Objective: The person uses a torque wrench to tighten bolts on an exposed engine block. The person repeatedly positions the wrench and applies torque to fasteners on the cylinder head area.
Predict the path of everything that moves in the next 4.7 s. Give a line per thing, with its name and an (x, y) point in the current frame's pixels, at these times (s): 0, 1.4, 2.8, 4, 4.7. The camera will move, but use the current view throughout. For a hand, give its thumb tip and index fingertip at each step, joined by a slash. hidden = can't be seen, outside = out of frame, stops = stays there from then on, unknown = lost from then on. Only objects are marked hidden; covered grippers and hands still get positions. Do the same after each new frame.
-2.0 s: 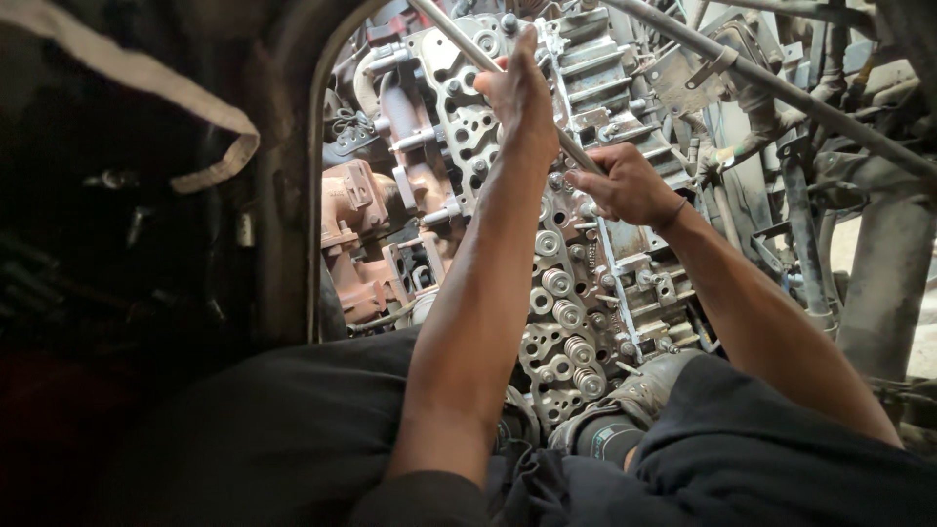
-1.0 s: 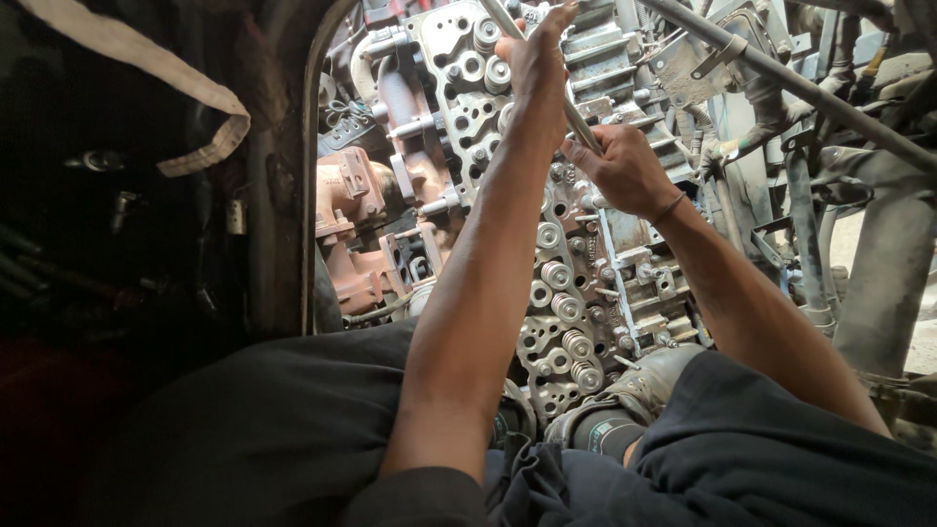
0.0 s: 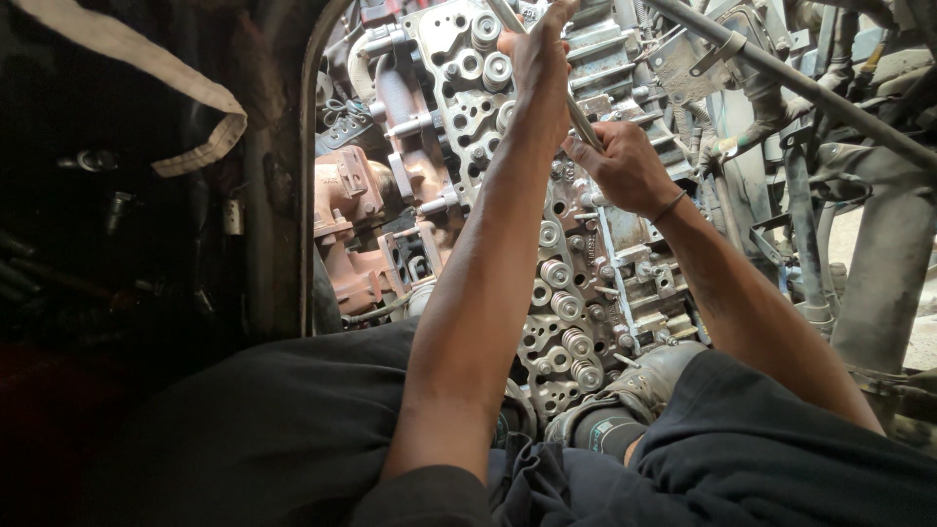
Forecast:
long steel torque wrench: (542, 67) (586, 68) (581, 62) (611, 67) (593, 63)
left hand: (573, 4)/(549, 21) (633, 16)/(551, 6) (623, 17)/(553, 7) (654, 33)/(633, 16) (639, 26)/(574, 8)
right hand: (567, 141)/(583, 166) (586, 130)/(592, 157) (587, 132)/(593, 157) (599, 120)/(603, 152) (591, 127)/(595, 155)

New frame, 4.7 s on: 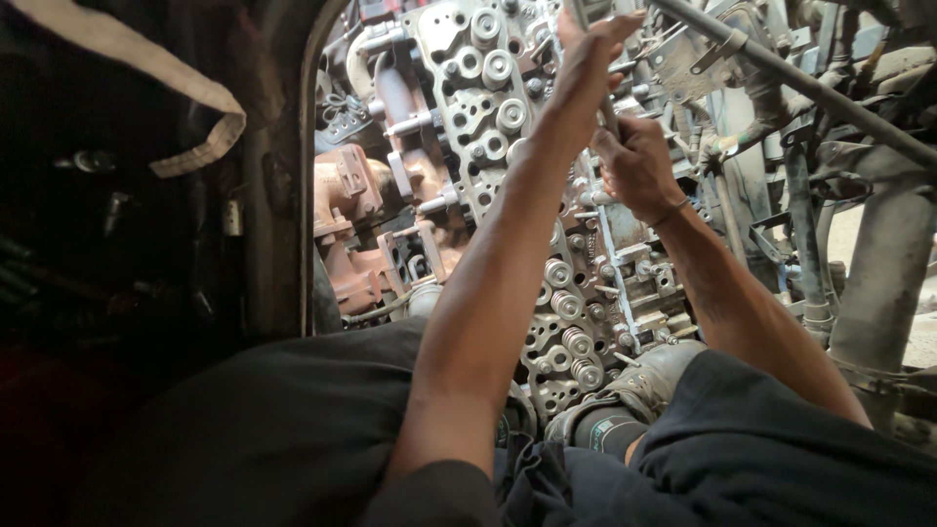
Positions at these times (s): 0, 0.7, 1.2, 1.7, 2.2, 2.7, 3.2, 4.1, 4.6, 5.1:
long steel torque wrench: (593, 63) (578, 49) (577, 44) (572, 45) (585, 21) (478, 56) (433, 99) (440, 81) (439, 87) (430, 126)
left hand: (638, 26)/(573, 7) (598, 7)/outside (600, 4)/(598, 1) (591, 6)/(596, 2) outside outside (369, 1)/(388, 27) (448, 13)/(419, 18) (457, 21)/(407, 5) (417, 55)/(399, 53)
right hand: (591, 127)/(595, 155) (588, 126)/(596, 158) (587, 125)/(600, 158) (584, 124)/(597, 158) (602, 106)/(612, 140) (511, 157)/(523, 189) (464, 178)/(479, 197) (468, 165)/(477, 191) (466, 168)/(464, 181) (825, 198)/(840, 148)

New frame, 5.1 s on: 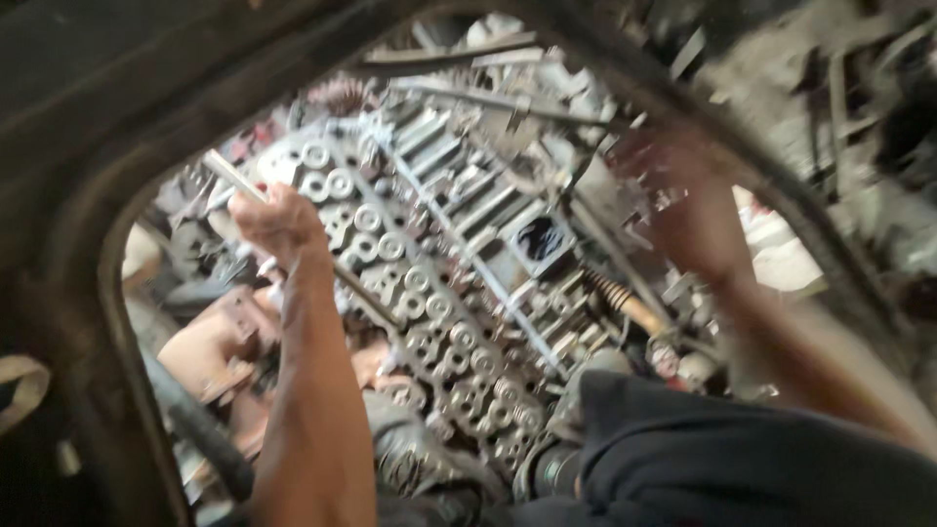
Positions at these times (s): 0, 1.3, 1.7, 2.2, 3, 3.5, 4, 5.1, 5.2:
long steel torque wrench: (307, 242) (254, 287) (294, 268) (357, 265) (370, 275) (378, 281) (356, 249) (391, 177) (390, 181)
left hand: (271, 187)/(254, 190) (255, 250)/(224, 247) (290, 234)/(258, 225) (350, 231)/(333, 229) (342, 252)/(344, 258) (347, 249)/(346, 252) (358, 231)/(354, 230) (404, 289)/(389, 301) (400, 300)/(386, 310)
right hand: (629, 207)/(614, 172) (666, 199)/(689, 178) (700, 193)/(725, 173) (724, 188)/(765, 156) (701, 198)/(756, 167) (701, 197)/(758, 166) (701, 185)/(749, 163) (380, 153)/(380, 166) (383, 162)/(381, 171)

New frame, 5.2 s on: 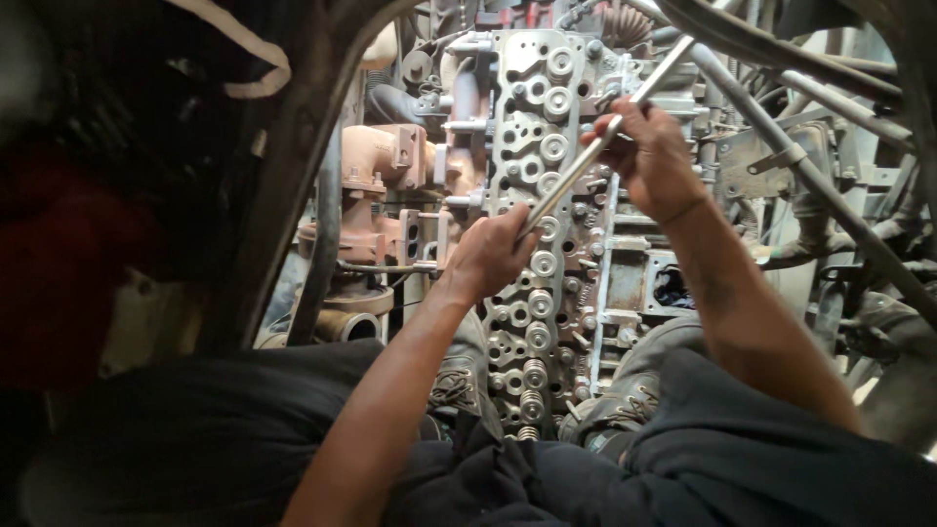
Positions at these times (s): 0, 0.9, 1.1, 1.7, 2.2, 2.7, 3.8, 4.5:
long steel torque wrench: (615, 129) (563, 119) (576, 122) (537, 130) (536, 136) (541, 140) (491, 131) (494, 115)
left hand: (535, 233)/(518, 231) (519, 238)/(512, 223) (548, 165)/(548, 168) (535, 137)/(531, 171) (536, 143)/(534, 177) (595, 14)/(599, 27) (449, 22)/(467, 31) (464, 16)/(490, 29)
right hand: (624, 108)/(614, 115) (558, 153)/(545, 141) (571, 121)/(556, 121) (495, 263)/(502, 238) (493, 259)/(499, 250) (486, 250)/(490, 229) (517, 249)/(506, 239) (528, 251)/(517, 243)

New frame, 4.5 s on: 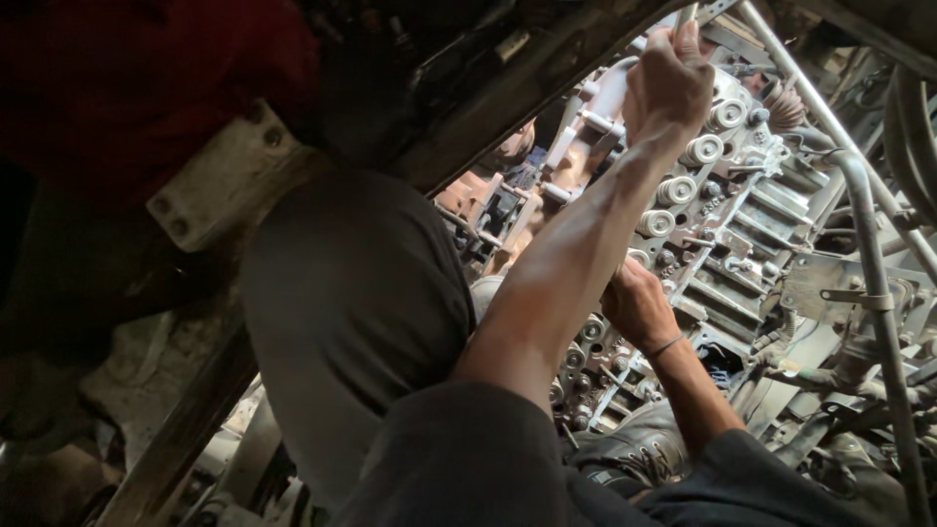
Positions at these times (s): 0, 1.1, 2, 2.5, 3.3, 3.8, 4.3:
long steel torque wrench: (651, 135) (635, 148) (625, 126) (649, 127) (660, 125) (668, 123) (680, 122)
left hand: (688, 23)/(691, 48) (649, 15)/(647, 13) (659, 28)/(639, 27) outside (713, 11)/(703, 27) (733, 24)/(690, 1) (747, 43)/(715, 29)
right hand: (604, 277)/(600, 265) (696, 282)/(681, 261) (601, 199)/(596, 230) (620, 190)/(617, 223) (626, 193)/(612, 213) stops

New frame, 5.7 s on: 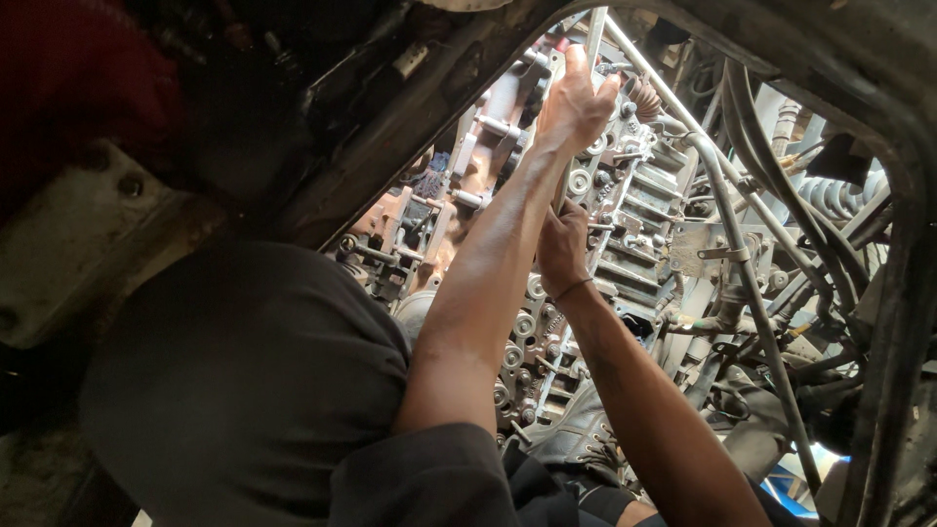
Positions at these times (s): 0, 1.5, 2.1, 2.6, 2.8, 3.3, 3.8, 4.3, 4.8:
long steel torque wrench: (577, 117) (609, 104) (582, 119) (571, 127) (578, 123) (578, 120) (595, 120) (614, 125) (627, 130)
left hand: (629, 57)/(591, 31) (613, 7)/(617, 24) (584, 37)/(575, 53) (580, 55)/(570, 64) (613, 57)/(583, 73) (614, 66)/(570, 67) (644, 74)/(594, 67) (670, 97)/(587, 72) (683, 119)/(628, 97)
right hand: (536, 195)/(524, 210) (598, 179)/(607, 207) (585, 196)/(597, 221) (578, 206)/(589, 231) (580, 204)/(590, 227) (578, 203)/(588, 227) (586, 200)/(594, 223) (594, 196)/(598, 218) (601, 196)/(605, 218)

